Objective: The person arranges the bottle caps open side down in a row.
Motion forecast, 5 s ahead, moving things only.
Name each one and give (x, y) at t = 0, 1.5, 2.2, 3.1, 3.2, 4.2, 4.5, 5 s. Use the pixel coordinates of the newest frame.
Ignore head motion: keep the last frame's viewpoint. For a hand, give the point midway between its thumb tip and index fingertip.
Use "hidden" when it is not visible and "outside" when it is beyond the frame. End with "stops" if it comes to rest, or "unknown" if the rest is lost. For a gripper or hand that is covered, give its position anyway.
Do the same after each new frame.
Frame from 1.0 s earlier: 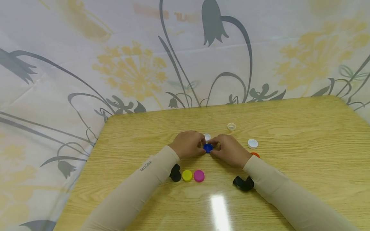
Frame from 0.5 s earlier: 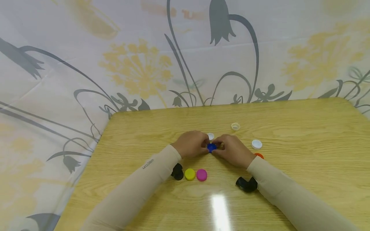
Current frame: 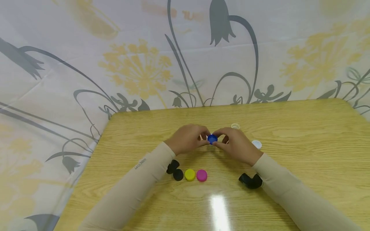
blue bottle cap: (212, 139) (214, 130) (213, 130) (210, 137) (210, 139) (214, 159) (214, 165) (214, 172)
left hand: (211, 140) (214, 132) (216, 131) (211, 140) (210, 141) (214, 162) (214, 166) (214, 172)
right hand: (214, 140) (215, 132) (216, 129) (213, 140) (212, 141) (215, 161) (216, 167) (217, 173)

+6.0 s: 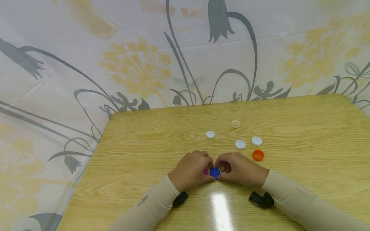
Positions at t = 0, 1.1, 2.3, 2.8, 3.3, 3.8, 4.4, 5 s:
white bottle cap with green print: (210, 135) (210, 135) (210, 135) (210, 135) (210, 135) (211, 135) (210, 134) (210, 127)
left hand: (214, 175) (214, 173) (204, 153) (204, 140) (207, 135) (211, 134) (211, 135) (212, 129)

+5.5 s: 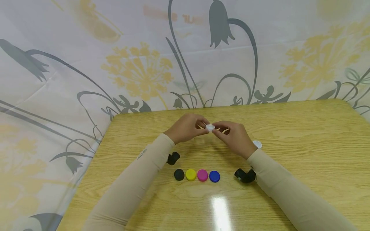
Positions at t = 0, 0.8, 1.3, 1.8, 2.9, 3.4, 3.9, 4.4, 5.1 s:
white bottle cap with green print: (210, 128) (213, 124) (213, 124) (213, 124) (224, 149) (225, 161) (226, 169) (226, 173) (227, 176)
left hand: (211, 129) (213, 127) (214, 125) (214, 126) (226, 151) (226, 162) (226, 170) (227, 174) (226, 177)
right hand: (213, 128) (214, 126) (217, 122) (215, 125) (226, 150) (227, 162) (228, 170) (228, 174) (228, 177)

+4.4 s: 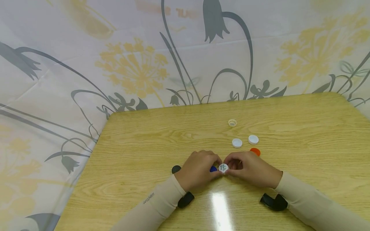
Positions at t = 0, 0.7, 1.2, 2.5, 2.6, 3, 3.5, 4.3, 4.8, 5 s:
left hand: (224, 169) (223, 172) (223, 172) (225, 173) (225, 172) (222, 147) (228, 129) (229, 122) stops
right hand: (225, 170) (225, 172) (225, 172) (226, 171) (227, 169) (237, 146) (241, 127) (237, 124) stops

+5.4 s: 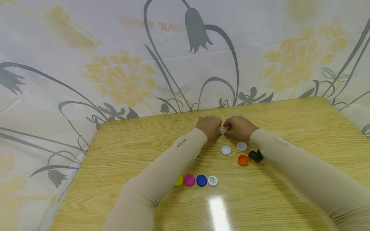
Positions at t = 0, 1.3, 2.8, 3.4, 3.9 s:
cream bottle cap with square code: (223, 130) (223, 118) (224, 116) (223, 118) (225, 132)
left hand: (220, 131) (222, 120) (225, 116) (223, 120) (225, 133)
right hand: (225, 131) (225, 120) (226, 114) (225, 119) (227, 134)

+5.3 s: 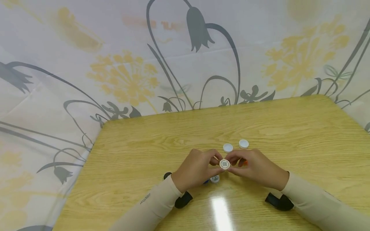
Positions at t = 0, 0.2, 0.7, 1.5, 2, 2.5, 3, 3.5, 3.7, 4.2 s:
cream bottle cap with square code: (224, 164) (225, 167) (226, 174) (226, 178) stops
left hand: (226, 166) (226, 169) (227, 175) (226, 178) (225, 178) (225, 178) (226, 177) (231, 168) (235, 166) (241, 160)
right hand: (226, 166) (225, 169) (228, 175) (228, 179) (228, 179) (229, 179) (230, 177) (241, 163) (244, 159) (246, 158)

